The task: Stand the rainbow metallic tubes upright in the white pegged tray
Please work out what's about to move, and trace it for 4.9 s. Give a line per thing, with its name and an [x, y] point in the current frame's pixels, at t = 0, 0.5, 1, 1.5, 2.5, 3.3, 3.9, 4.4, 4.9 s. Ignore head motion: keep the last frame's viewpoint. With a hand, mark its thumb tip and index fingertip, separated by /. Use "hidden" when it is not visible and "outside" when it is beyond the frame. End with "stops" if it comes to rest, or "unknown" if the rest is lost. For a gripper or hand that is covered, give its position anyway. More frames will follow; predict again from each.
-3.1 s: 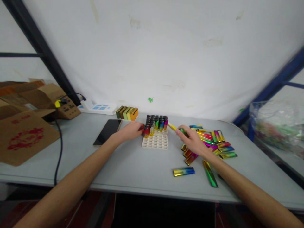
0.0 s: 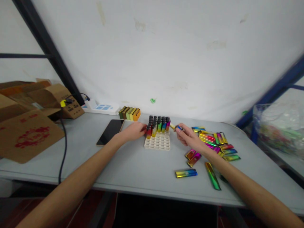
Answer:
blue-gold metallic tube: [179, 128] [185, 132] [174, 130] [163, 128] stops
pink-gold metallic tube: [190, 154] [190, 154] [190, 154] [190, 154] [190, 152] [180, 129] [184, 131] [187, 134] [175, 130]
pink-gold metallic tube: [194, 160] [194, 160] [194, 160] [194, 160] [191, 156] [185, 150] stops
right hand: [177, 130]/[177, 135] [179, 131]/[185, 138] [172, 127]/[170, 126] [167, 128]/[165, 126] [195, 158]/[189, 152] [181, 127]/[179, 128] [185, 123]/[183, 133] [184, 126]/[187, 137] [174, 127]/[173, 127]

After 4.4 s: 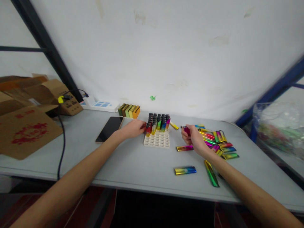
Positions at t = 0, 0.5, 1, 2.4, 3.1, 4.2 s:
pink-gold metallic tube: [187, 132] [175, 128] [168, 126] stops
pink-gold metallic tube: [185, 148] [185, 148] [185, 148] [181, 147] [187, 127] [185, 128]
right hand: [184, 124]/[187, 135] [174, 124]/[173, 125] [168, 121]/[170, 120] [187, 150]/[188, 146] [186, 118]/[183, 121] [185, 121]/[180, 130]

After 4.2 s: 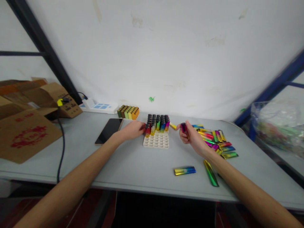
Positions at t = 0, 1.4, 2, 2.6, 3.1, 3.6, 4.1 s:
pink-gold metallic tube: [184, 129] [167, 129] stops
pink-gold metallic tube: hidden [199, 144] [197, 144] [185, 132] [186, 132] [187, 132] [170, 134]
right hand: [184, 122]/[179, 130] [174, 126]/[177, 129] [195, 144]/[197, 144] [183, 123]/[183, 130] [185, 123]/[186, 136] [180, 129]/[186, 139] [171, 133]/[169, 131]

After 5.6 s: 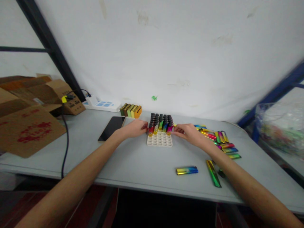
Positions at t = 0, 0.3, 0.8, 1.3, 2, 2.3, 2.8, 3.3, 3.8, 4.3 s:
pink-gold metallic tube: hidden [204, 141] [204, 141] [200, 138] [187, 128] [189, 128] [189, 130] [176, 135] [170, 131] [170, 131]
right hand: [172, 132]/[175, 134] [200, 133]/[199, 134] [211, 146]/[208, 142] [204, 140]/[204, 139] [186, 124]/[185, 128] [184, 127]/[186, 135] [183, 129]/[189, 138] [175, 134]/[174, 135] [171, 133]/[171, 133] [176, 133]/[177, 133]

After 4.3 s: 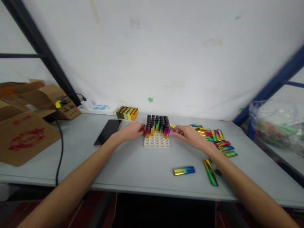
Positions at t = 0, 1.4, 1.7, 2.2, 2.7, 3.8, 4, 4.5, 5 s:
blue-gold metallic tube: hidden [188, 136] [189, 129] [190, 130] [193, 126] [186, 127] [175, 124] [162, 129] [162, 129]
right hand: [172, 133]/[174, 134] [190, 137]/[190, 135] [189, 132]/[190, 129] [190, 130]/[187, 127] [191, 126]/[191, 132] [184, 129]/[182, 130] [174, 123]/[173, 122] [164, 130]/[163, 127] [162, 130]/[162, 128]

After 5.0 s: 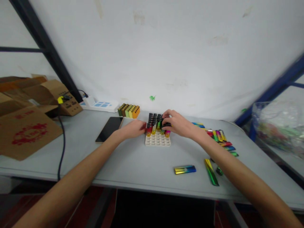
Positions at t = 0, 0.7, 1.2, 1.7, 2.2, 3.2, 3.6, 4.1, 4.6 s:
blue-gold metallic tube: [185, 169] [185, 169] [185, 169] [189, 155] [186, 152] [179, 147] stops
green-gold metallic tube: [211, 172] [211, 172] [211, 172] [201, 157] [198, 154] [198, 153] [198, 153] hidden hidden
pile of rainbow metallic tubes: [219, 139] [219, 139] [216, 141] [199, 137] [193, 137] [195, 133] stops
red-gold metallic tube: hidden hidden hidden hidden hidden [179, 124] [179, 128] [185, 132] [182, 132]
left hand: [145, 129]/[145, 131] [140, 126]/[134, 129] [212, 211]/[222, 190] [198, 158]/[200, 150] [194, 148]/[191, 143] [141, 116]/[138, 122] [144, 120]/[140, 125] [144, 136]/[142, 130] [152, 146]/[139, 142]
right hand: [163, 128]/[163, 127] [233, 146]/[229, 134] [216, 141]/[213, 130] [197, 136]/[191, 129] [187, 131]/[186, 129] [180, 128]/[179, 124] [177, 128]/[178, 133] [177, 130]/[184, 138] [174, 131]/[182, 139]

